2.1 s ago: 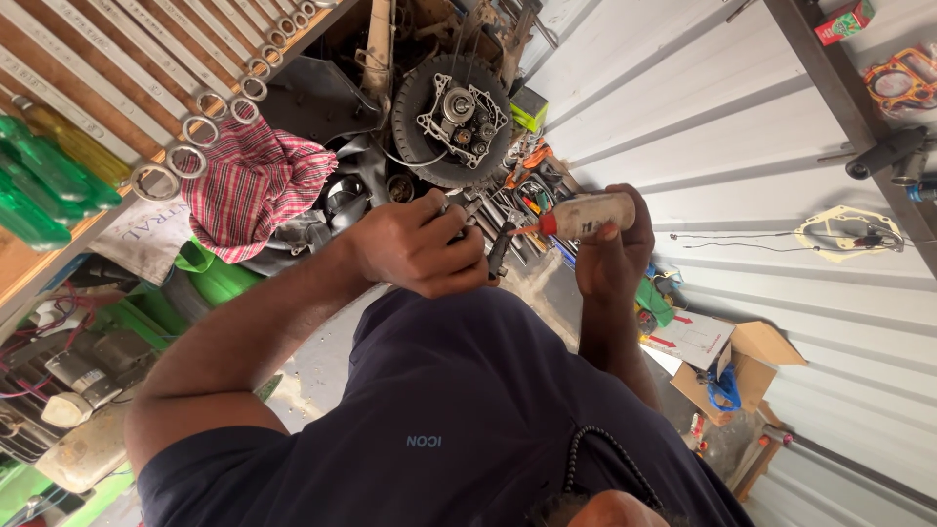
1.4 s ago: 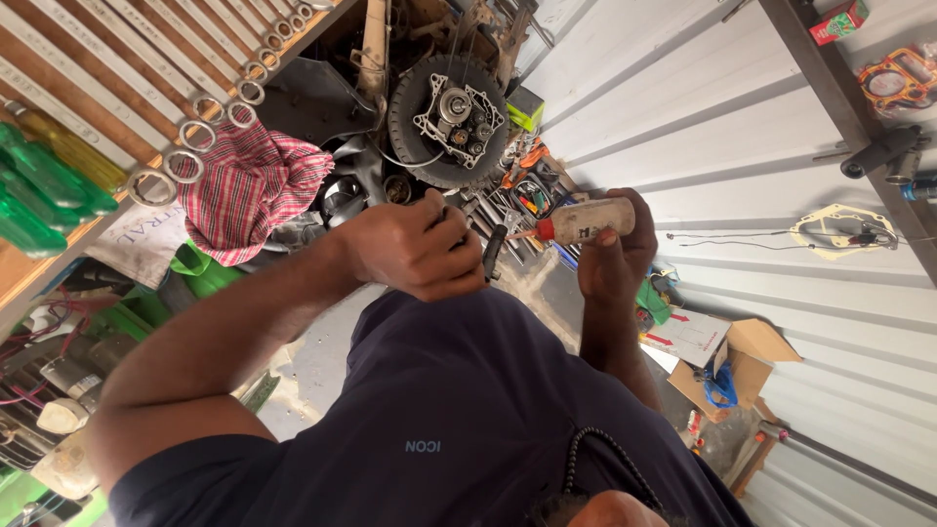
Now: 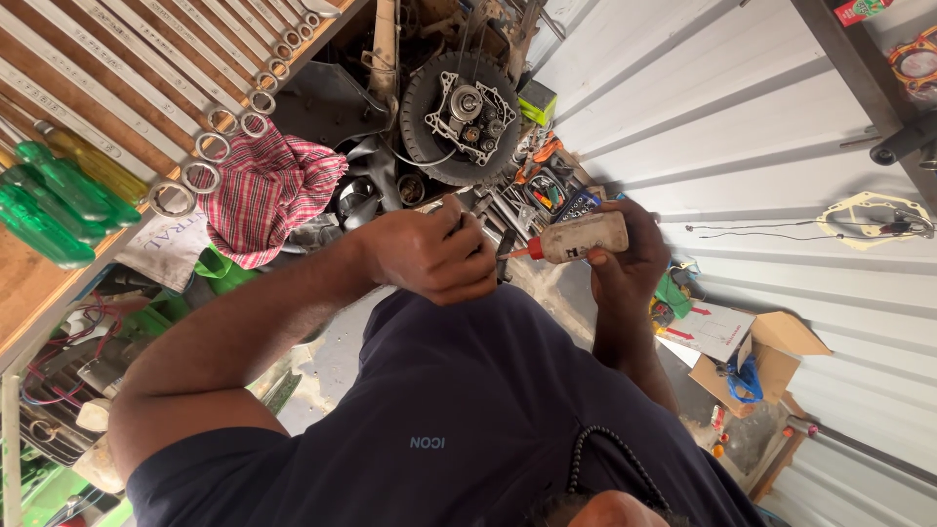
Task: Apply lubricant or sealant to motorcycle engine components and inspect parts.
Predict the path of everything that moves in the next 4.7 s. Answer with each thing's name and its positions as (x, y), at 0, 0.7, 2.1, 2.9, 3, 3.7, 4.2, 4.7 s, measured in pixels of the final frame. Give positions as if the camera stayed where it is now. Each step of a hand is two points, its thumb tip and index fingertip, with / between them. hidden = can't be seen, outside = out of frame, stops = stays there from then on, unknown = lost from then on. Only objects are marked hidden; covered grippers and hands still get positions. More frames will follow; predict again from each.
small squeeze bottle with red nozzle: (578, 237) (620, 218) (626, 216) (660, 215) (659, 212) (661, 209) (626, 215) (575, 216)
dark cylindrical metal tool with threaded shaft: (495, 258) (505, 251) (504, 249) (506, 240) (506, 238) (498, 228) (446, 241) (456, 242)
left hand: (480, 257)/(473, 248) (475, 248)/(471, 246) (477, 246)/(472, 242) (483, 238)/(477, 237) (483, 238)/(478, 236) (498, 246)/(462, 228) (445, 175)/(449, 210) (449, 189)/(457, 225)
right hand: (597, 252)/(614, 203) (613, 238)/(628, 195) (604, 238)/(623, 197) (616, 233)/(633, 194) (616, 231)/(631, 193) (623, 227)/(630, 192) (613, 225)/(621, 196) (579, 224)/(591, 199)

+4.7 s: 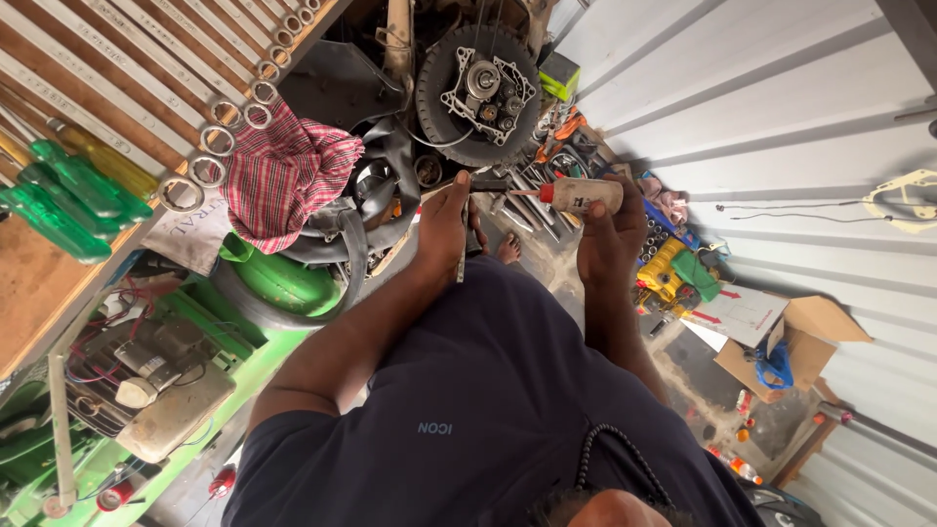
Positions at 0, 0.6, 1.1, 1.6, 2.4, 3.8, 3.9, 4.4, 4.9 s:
small squeeze bottle with red nozzle: (583, 195) (668, 194) (866, 128) (909, 40) outside stops
dark cylindrical metal tool with threaded shaft: (470, 227) (481, 229) (511, 224) (525, 227) (520, 214) (555, 212) stops
left hand: (461, 173)/(471, 210) (474, 169)/(480, 202) (501, 171)/(508, 201) (510, 174)/(518, 204) (473, 167)/(500, 190) (526, 212)/(511, 232) (522, 210)/(508, 231) (517, 207)/(510, 227) (519, 216)/(510, 229)
right hand: (597, 204)/(610, 178) (656, 212)/(651, 184) (838, 105)/(887, 111) (894, 17)/(935, 36) (541, 235)/(543, 207) (564, 227)/(564, 195) (565, 226)/(573, 193) (570, 227)/(582, 194) (588, 207)/(581, 207)

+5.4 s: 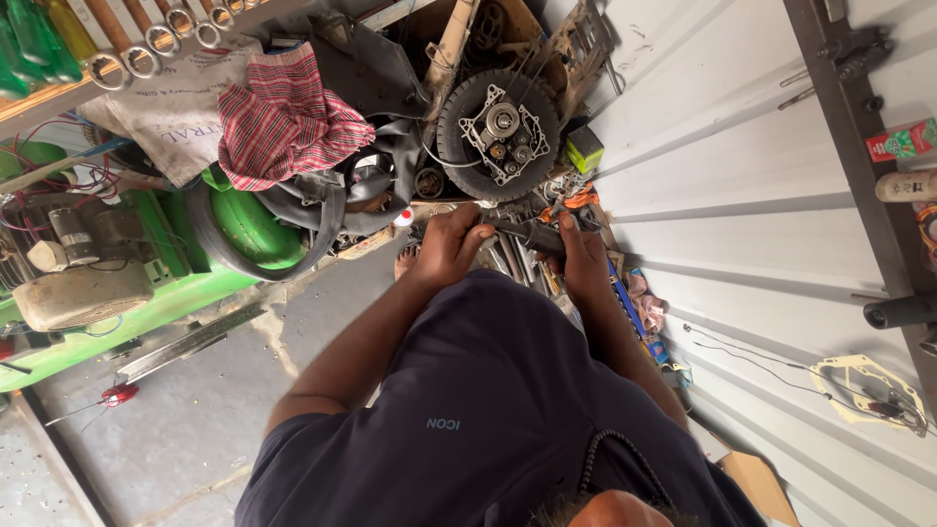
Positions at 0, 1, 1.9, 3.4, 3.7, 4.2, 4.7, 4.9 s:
dark cylindrical metal tool with threaded shaft: (534, 234) (536, 242) (492, 243) (550, 205) (554, 205) (559, 211) (551, 208) (546, 213)
left hand: (491, 225)/(477, 228) (483, 220)/(484, 223) (506, 201)/(493, 205) (515, 176)/(500, 190) (517, 177)/(501, 192) (524, 176)/(507, 192) (512, 171)/(501, 193) (510, 172)/(503, 194)
right hand: (569, 216)/(541, 256) (565, 238)/(553, 249) (516, 229)/(502, 241) (571, 224)/(571, 198) (570, 228)/(580, 205) (558, 237)/(584, 221) (559, 229)/(579, 210) (574, 232)/(558, 234)

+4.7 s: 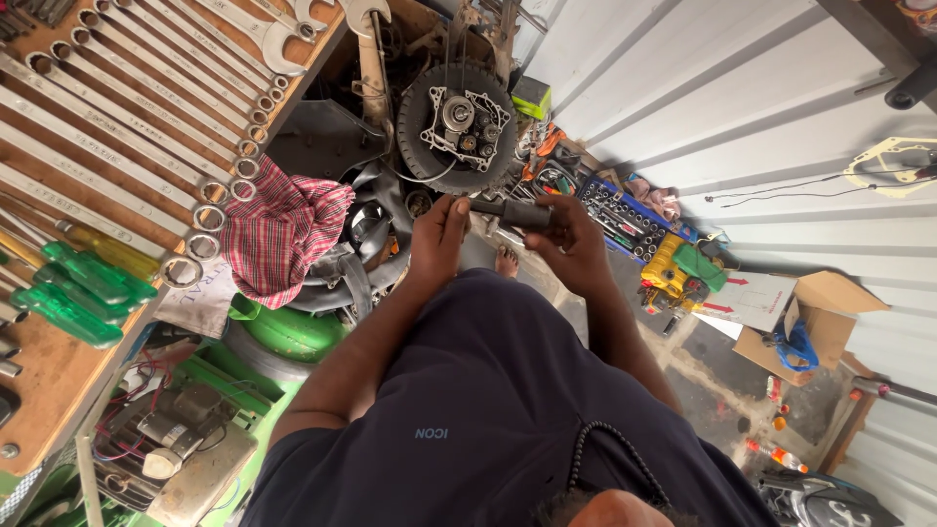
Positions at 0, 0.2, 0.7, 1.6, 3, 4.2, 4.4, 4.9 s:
dark cylindrical metal tool with threaded shaft: (515, 214) (517, 218) (513, 219) (524, 223) (508, 216) (505, 227) stops
left hand: (464, 204)/(467, 225) (462, 206)/(468, 225) (460, 206)/(464, 228) (480, 208)/(480, 216) (461, 205)/(472, 195) (460, 205)/(473, 203) stops
right hand: (531, 230)/(542, 200) (552, 218)/(540, 226) (530, 242)/(544, 204) (527, 242)/(544, 211) (526, 240)/(538, 212) (526, 246)/(538, 223) (546, 239)/(534, 244) (530, 245)/(530, 234)

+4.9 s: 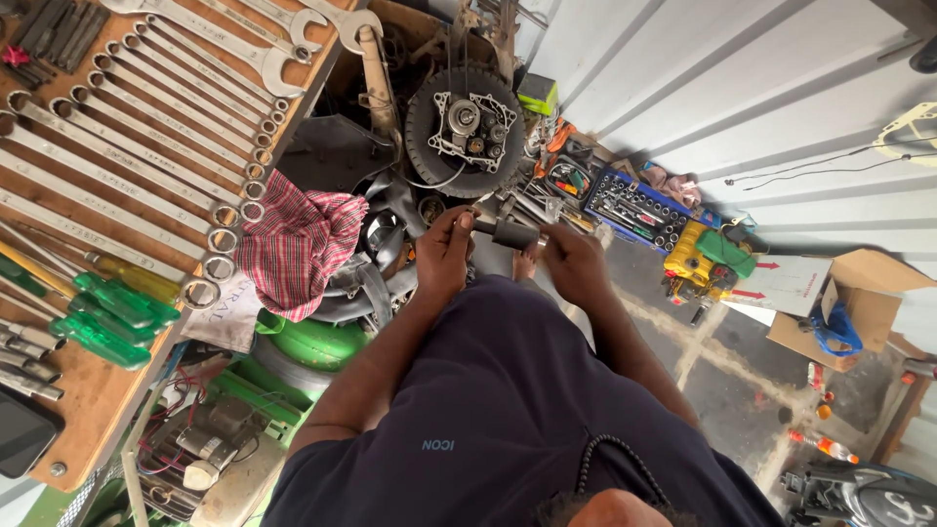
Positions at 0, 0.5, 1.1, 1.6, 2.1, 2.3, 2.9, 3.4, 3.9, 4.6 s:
dark cylindrical metal tool with threaded shaft: (508, 233) (509, 234) (507, 233) (523, 232) (565, 255) (582, 264) (618, 295) (635, 303) (645, 308) (639, 316)
left hand: (468, 218)/(480, 214) (466, 216)/(480, 213) (469, 217)/(482, 216) (499, 219)/(498, 205) (548, 240)/(546, 222) (570, 252)/(566, 233) (610, 277)/(606, 260) (624, 286)/(621, 270) (654, 298)/(649, 280) (652, 299)/(644, 285)
right hand: (539, 248)/(539, 237) (525, 258)/(540, 223) (527, 259)/(537, 226) (530, 257)/(543, 226) (584, 281)/(577, 252) (587, 289)/(603, 267) (637, 308)/(610, 290) (670, 304)/(616, 303) (661, 309)/(609, 309) (655, 317)/(624, 300)

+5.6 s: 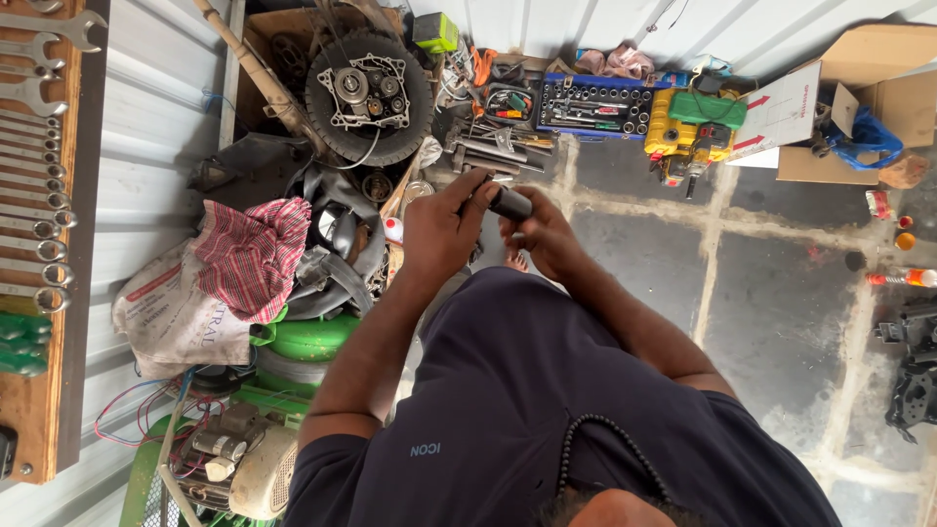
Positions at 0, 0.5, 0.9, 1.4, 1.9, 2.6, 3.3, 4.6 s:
right hand: (537, 213)/(505, 201) (542, 203)/(503, 196) (546, 192)/(500, 210) (542, 192)/(498, 206) (541, 200)/(500, 201) (540, 197)/(502, 210) (533, 205)/(504, 199) (536, 204)/(498, 211)

